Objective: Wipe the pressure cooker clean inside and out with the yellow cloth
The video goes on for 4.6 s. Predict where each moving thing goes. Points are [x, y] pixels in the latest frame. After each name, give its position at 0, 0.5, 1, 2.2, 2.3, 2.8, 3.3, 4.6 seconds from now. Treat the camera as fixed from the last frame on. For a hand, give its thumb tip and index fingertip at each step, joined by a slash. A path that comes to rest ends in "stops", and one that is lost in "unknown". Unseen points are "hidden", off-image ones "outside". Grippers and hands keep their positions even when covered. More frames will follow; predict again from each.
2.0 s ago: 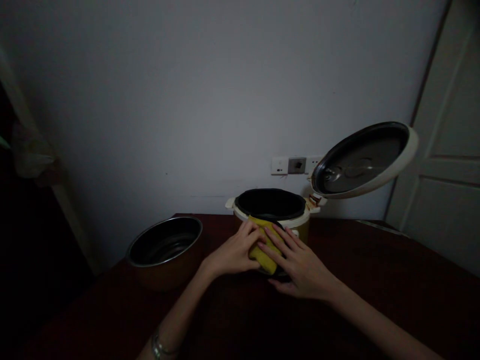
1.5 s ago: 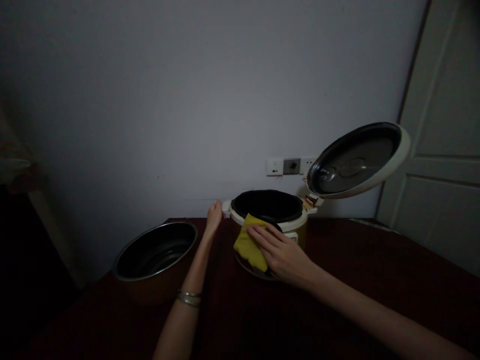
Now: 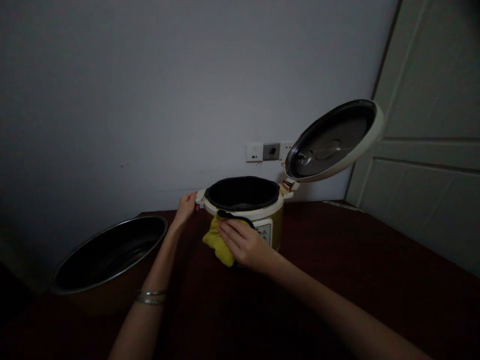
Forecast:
yellow cloth with dark backing: [223, 237] [261, 237] [247, 240] [259, 235] [259, 235] [250, 230] [250, 252] [242, 248]
right hand: [227, 242]/[219, 232] [273, 246]/[259, 233] [257, 246]/[242, 236] [251, 275]/[249, 226] [251, 282]/[250, 226] [244, 249]/[233, 230] [258, 263]/[238, 256] [247, 260]/[227, 251]

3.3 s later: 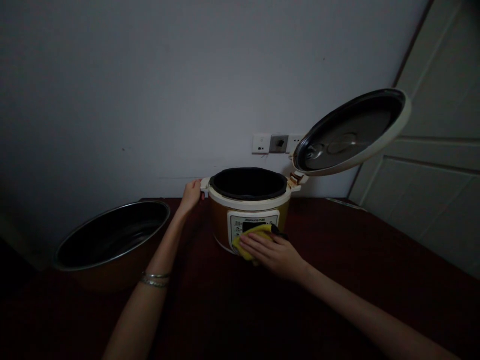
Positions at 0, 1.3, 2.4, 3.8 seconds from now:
yellow cloth with dark backing: [253, 241] [245, 237] [271, 233] [237, 216]
right hand: [260, 253]/[241, 244] [250, 248]/[231, 239] [277, 247]/[265, 235] [234, 237]/[219, 219]

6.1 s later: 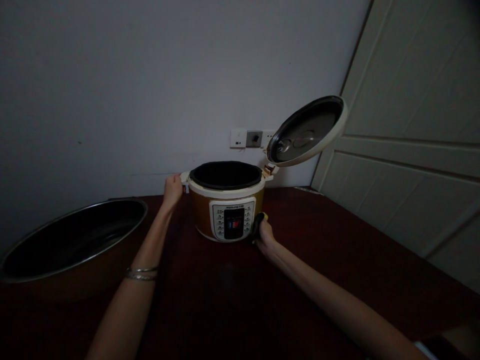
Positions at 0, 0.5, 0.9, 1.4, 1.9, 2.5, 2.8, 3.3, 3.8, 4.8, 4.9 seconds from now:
yellow cloth with dark backing: [259, 223] [264, 234] [269, 248] [280, 278] [178, 268] [186, 217] [188, 218] [195, 233] [212, 246] [225, 283] [221, 281]
left hand: [180, 177]/[188, 180] [178, 175]/[187, 179] [161, 158]/[163, 158] [262, 251]/[241, 265] [168, 245]/[168, 249] [182, 210]/[183, 209] [186, 211]/[187, 209] [196, 227]/[198, 229] [217, 246]/[214, 238] [213, 264]/[219, 257] [210, 261]/[215, 254]

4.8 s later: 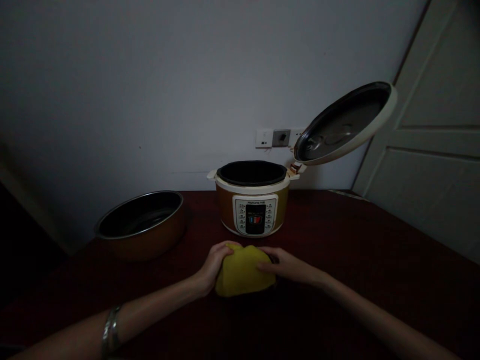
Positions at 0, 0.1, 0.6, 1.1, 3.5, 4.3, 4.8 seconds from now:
yellow cloth with dark backing: [245, 271] [240, 268] [243, 246] [267, 247] [284, 200] [278, 210] [260, 227]
left hand: [233, 252]/[240, 247] [232, 249]/[236, 244] [236, 237]/[236, 240] [259, 245]/[263, 242] unknown
right hand: [257, 264]/[250, 257] [248, 268]/[245, 263] [254, 241]/[252, 238] [278, 239]/[279, 239] [286, 196]/[288, 189] [274, 214]/[278, 196] [262, 239]/[245, 236]

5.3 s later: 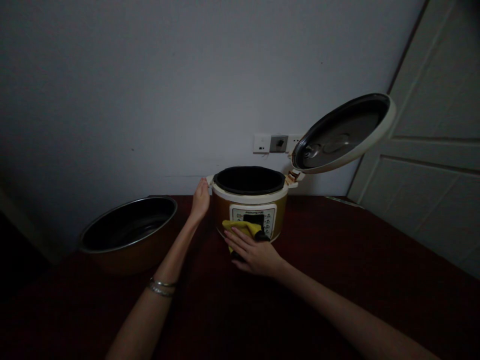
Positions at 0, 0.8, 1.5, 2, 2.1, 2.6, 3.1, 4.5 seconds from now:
yellow cloth with dark backing: [243, 234] [256, 233] [247, 236] [245, 209] [258, 211] [270, 231] [252, 272] [278, 244]
right hand: [238, 259]/[227, 239] [255, 248]/[238, 243] [246, 252]/[231, 248] [238, 223]/[226, 213] [250, 224]/[238, 215] [275, 246]/[272, 228] [262, 273]/[255, 249] [281, 259]/[267, 259]

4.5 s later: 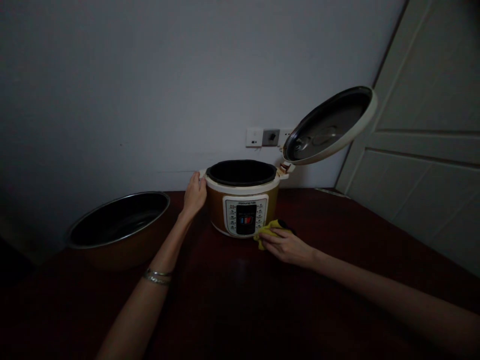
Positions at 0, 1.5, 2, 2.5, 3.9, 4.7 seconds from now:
yellow cloth with dark backing: [270, 233] [296, 247] [306, 274] [279, 272] [275, 255] [276, 227]
left hand: [203, 178]/[203, 172] [199, 175]/[203, 172] [270, 244]/[251, 257] [260, 264]/[257, 268] [240, 249]/[242, 255] [196, 220]/[203, 221]
right hand: [272, 247]/[260, 248] [305, 231]/[282, 234] [313, 233]/[284, 237] [284, 237]/[271, 244] [279, 242]/[278, 243] [270, 224]/[269, 221]

